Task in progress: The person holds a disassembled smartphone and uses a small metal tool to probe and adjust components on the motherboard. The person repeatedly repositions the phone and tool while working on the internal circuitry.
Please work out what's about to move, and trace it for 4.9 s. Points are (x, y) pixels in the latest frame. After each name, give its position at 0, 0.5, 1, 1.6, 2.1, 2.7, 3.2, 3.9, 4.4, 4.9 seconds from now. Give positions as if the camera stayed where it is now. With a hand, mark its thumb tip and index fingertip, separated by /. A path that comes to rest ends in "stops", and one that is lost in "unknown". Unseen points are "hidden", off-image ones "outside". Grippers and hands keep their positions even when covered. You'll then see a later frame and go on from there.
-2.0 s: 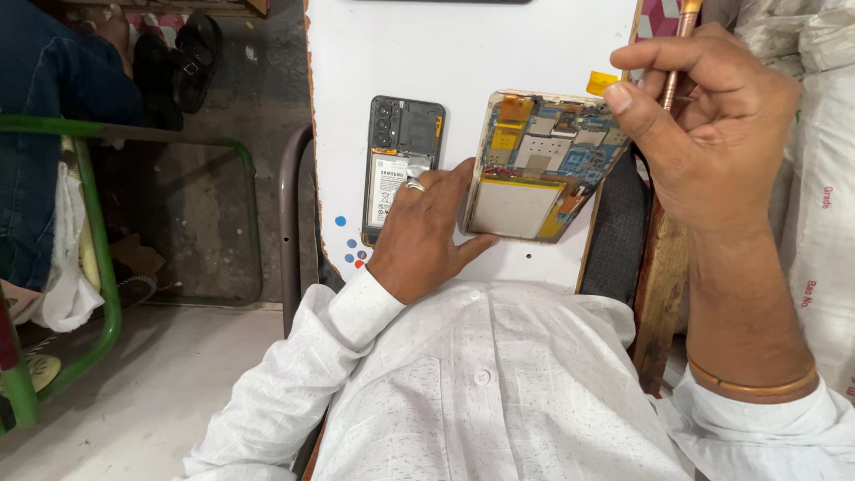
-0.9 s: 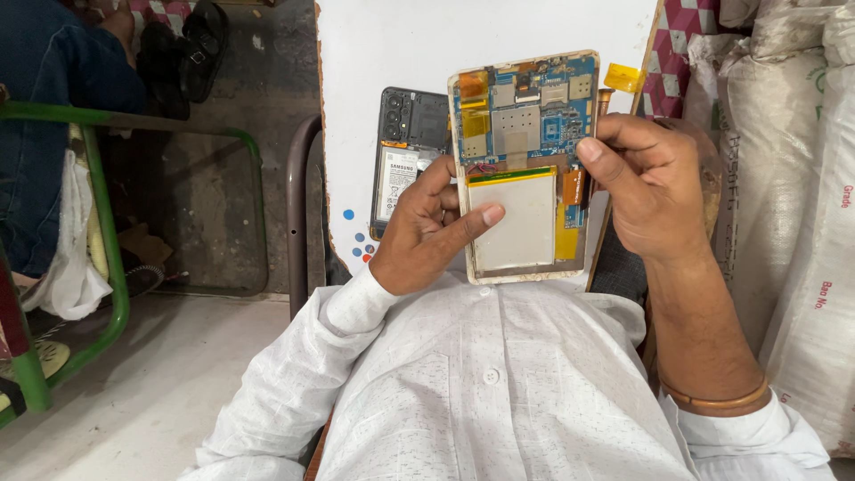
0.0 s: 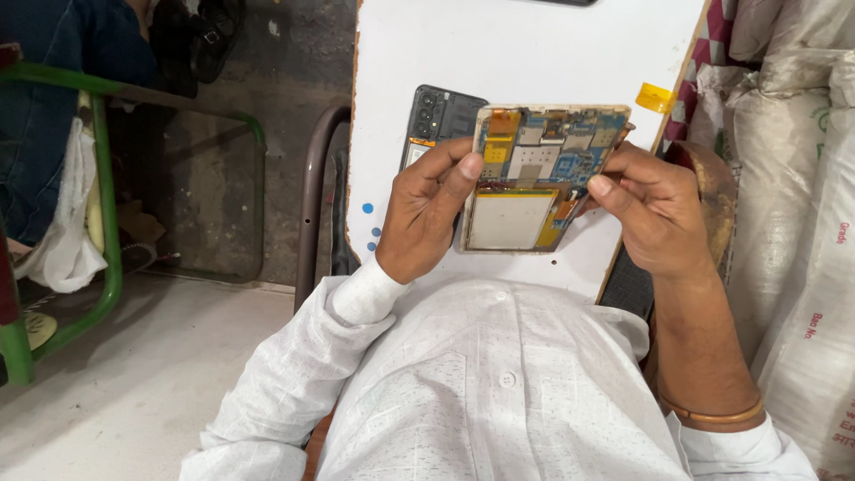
opened tablet with blue motherboard: (532, 180) (529, 198) (518, 202) (522, 202) (534, 199) (517, 180) (508, 180) (511, 176) (522, 174) (533, 176)
copper-colored precision screwdriver: (598, 171) (617, 148) (602, 153) (605, 154) (623, 150) (586, 167) (577, 162) (581, 158) (592, 154) (600, 137)
left hand: (472, 163)/(502, 156) (477, 160)/(502, 153) (464, 154)/(486, 138) (474, 156)/(495, 142) (497, 172)/(496, 129) (469, 155)/(471, 113) (458, 145)/(462, 105) (462, 139)/(465, 96) (457, 132)/(471, 95) (462, 139)/(485, 107)
right hand: (601, 182)/(579, 170) (616, 151)/(594, 142) (603, 149)/(577, 137) (603, 150)/(580, 135) (615, 144)/(602, 135) (582, 162)/(563, 151) (579, 173)/(552, 145) (589, 169)/(557, 137) (598, 165)/(569, 135) (604, 164)/(582, 136)

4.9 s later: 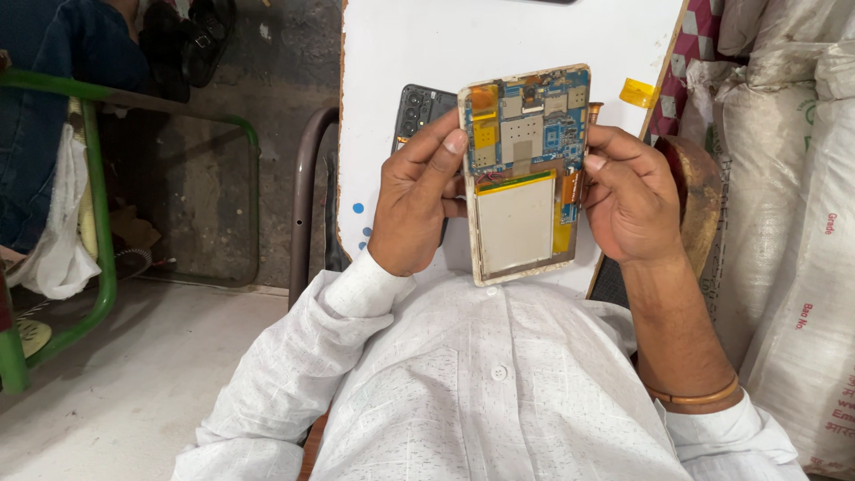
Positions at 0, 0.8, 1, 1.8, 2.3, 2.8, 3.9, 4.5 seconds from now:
copper-colored precision screwdriver: (590, 134) (597, 127) (602, 125) (605, 123) (611, 122) (615, 121) (615, 123) (626, 146)
left hand: (453, 138)/(476, 106) (453, 136)/(476, 108) (453, 134)/(477, 108) (457, 140)/(474, 107) (457, 137)/(478, 106) (459, 134)/(483, 111) (461, 138)/(483, 113) (482, 155)/(498, 138)
right hand: (596, 160)/(573, 133) (598, 165)/(576, 140) (599, 167)/(580, 139) (604, 165)/(584, 137) (601, 178)/(587, 138) (602, 179)/(588, 147) (599, 177)/(588, 141) (602, 154)/(602, 120)

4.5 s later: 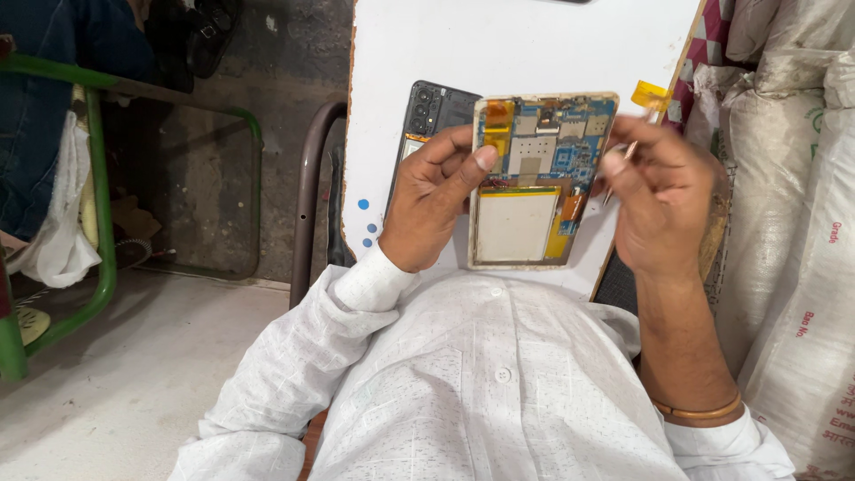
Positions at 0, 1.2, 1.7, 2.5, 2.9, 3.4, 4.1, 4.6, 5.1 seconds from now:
opened tablet with blue motherboard: (534, 182) (525, 206) (525, 203) (525, 203) (527, 207) (513, 216) (529, 243) (528, 234) (517, 219)
copper-colored precision screwdriver: (632, 150) (629, 143) (624, 145) (641, 166) (659, 152) (598, 167) (620, 191) (615, 183) (606, 168)
left hand: (488, 154)/(504, 138) (491, 181)/(506, 159) (487, 177)/(501, 158) (484, 177)/(497, 160) (486, 184)/(502, 165) (508, 192)/(498, 135) (530, 257)/(521, 249) (517, 221)/(521, 207) (512, 176)/(514, 153)
right hand: (608, 157)/(609, 122) (572, 168)/(584, 162) (567, 174)/(577, 161) (583, 174)/(595, 163) (604, 173)/(620, 152) (573, 183)/(570, 155) (592, 232)/(590, 201) (589, 214)/(587, 186) (581, 182)/(578, 155)

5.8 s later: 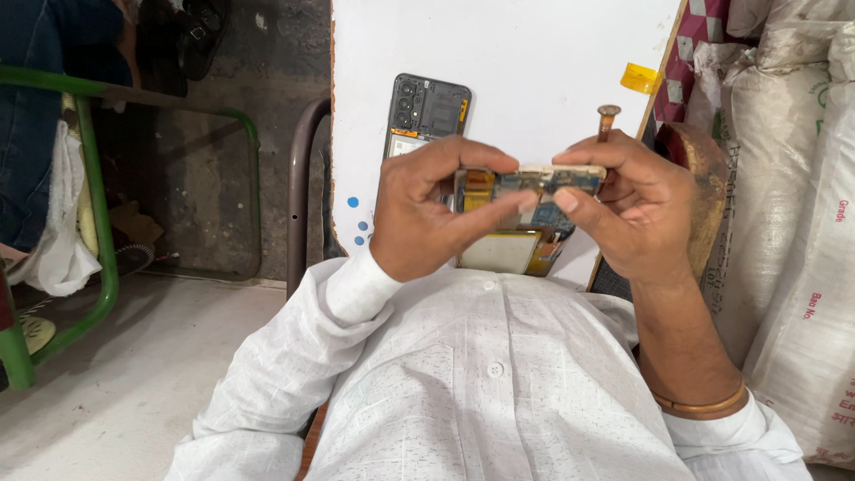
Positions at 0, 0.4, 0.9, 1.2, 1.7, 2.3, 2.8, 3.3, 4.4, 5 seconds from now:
opened tablet with blue motherboard: (518, 224) (523, 233) (518, 229) (513, 221) (507, 201) (506, 199) (510, 207) (514, 210) (527, 154) (513, 165)
copper-colored precision screwdriver: (601, 147) (605, 159) (602, 153) (595, 143) (579, 128) (577, 126) (577, 107) (580, 104) hidden (593, 42)
left hand: (523, 200)/(509, 169) (525, 226)/(514, 186) (524, 221)/(509, 183) (518, 205)/(500, 168) (511, 165)/(491, 133) (508, 159)/(489, 133) (508, 159)/(497, 144) (495, 150)/(503, 144) (535, 82)/(519, 63) (540, 89)/(526, 78)
right hand: (567, 193)/(568, 164) (566, 214)/(569, 178) (561, 214)/(565, 172) (553, 195)/(557, 150) (540, 159)/(542, 118) (541, 160)/(542, 118) (542, 153)/(541, 115) (542, 154)/(547, 137) (556, 71)/(563, 54) (563, 74)/(553, 62)

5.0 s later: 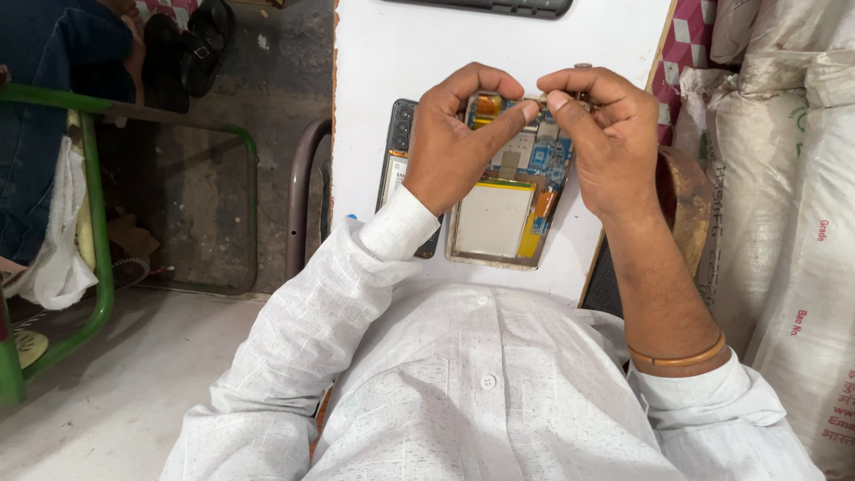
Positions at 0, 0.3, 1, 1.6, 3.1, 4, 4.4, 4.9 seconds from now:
opened tablet with blue motherboard: (508, 183) (506, 183) (499, 176) (502, 171) (507, 168) (522, 167) (518, 170) (514, 179)
copper-colored precision screwdriver: (583, 68) (578, 72) (549, 65) hidden hidden hidden hidden hidden
black Samsung phone without back cover: (397, 174) (397, 174) (397, 174) (397, 174) (397, 174) (439, 86) (433, 83) (426, 88)
left hand: (533, 111)/(519, 101) (522, 106)/(514, 100) (501, 93)/(489, 94) (480, 89)/(474, 61) (517, 92)/(507, 58) (459, 133)/(437, 90) (476, 136)/(463, 84) (542, 102)/(533, 81)
right hand: (555, 97)/(545, 86) (547, 99)/(541, 85) (524, 94)/(509, 82) (538, 95)/(530, 80) (549, 92)/(542, 69) (587, 94)/(583, 70) (580, 94)/(571, 73) (576, 100)/(557, 84)

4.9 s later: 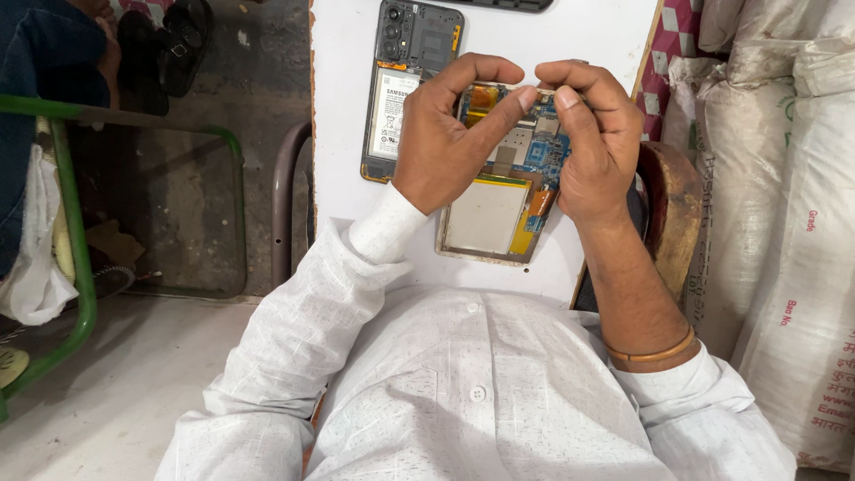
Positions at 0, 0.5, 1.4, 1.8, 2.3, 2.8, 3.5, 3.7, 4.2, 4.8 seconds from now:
opened tablet with blue motherboard: (504, 176) (501, 184) (495, 185) (479, 180) (476, 167) (489, 171) (496, 185) (499, 189) stops
copper-colored precision screwdriver: hidden hidden (537, 87) (561, 107) (567, 105) (581, 102) (592, 99) (617, 66) (488, 105) (500, 122)
left hand: (531, 97)/(521, 76) (509, 98)/(500, 69) (487, 100)/(499, 91) (437, 93)/(457, 69) (415, 84)/(435, 45) (394, 101)/(414, 32) (447, 152)/(440, 55) (445, 167)/(447, 53) (450, 168)/(453, 50) (451, 169)/(461, 67)
right hand: (565, 94)/(546, 78) (536, 100)/(535, 81) (561, 90)/(538, 72) (580, 89)/(559, 56) (587, 83)/(575, 54) (599, 73)/(589, 42) (596, 71)/(589, 43) (607, 80)/(581, 65) (482, 145)/(442, 132) (483, 157)/(492, 138)

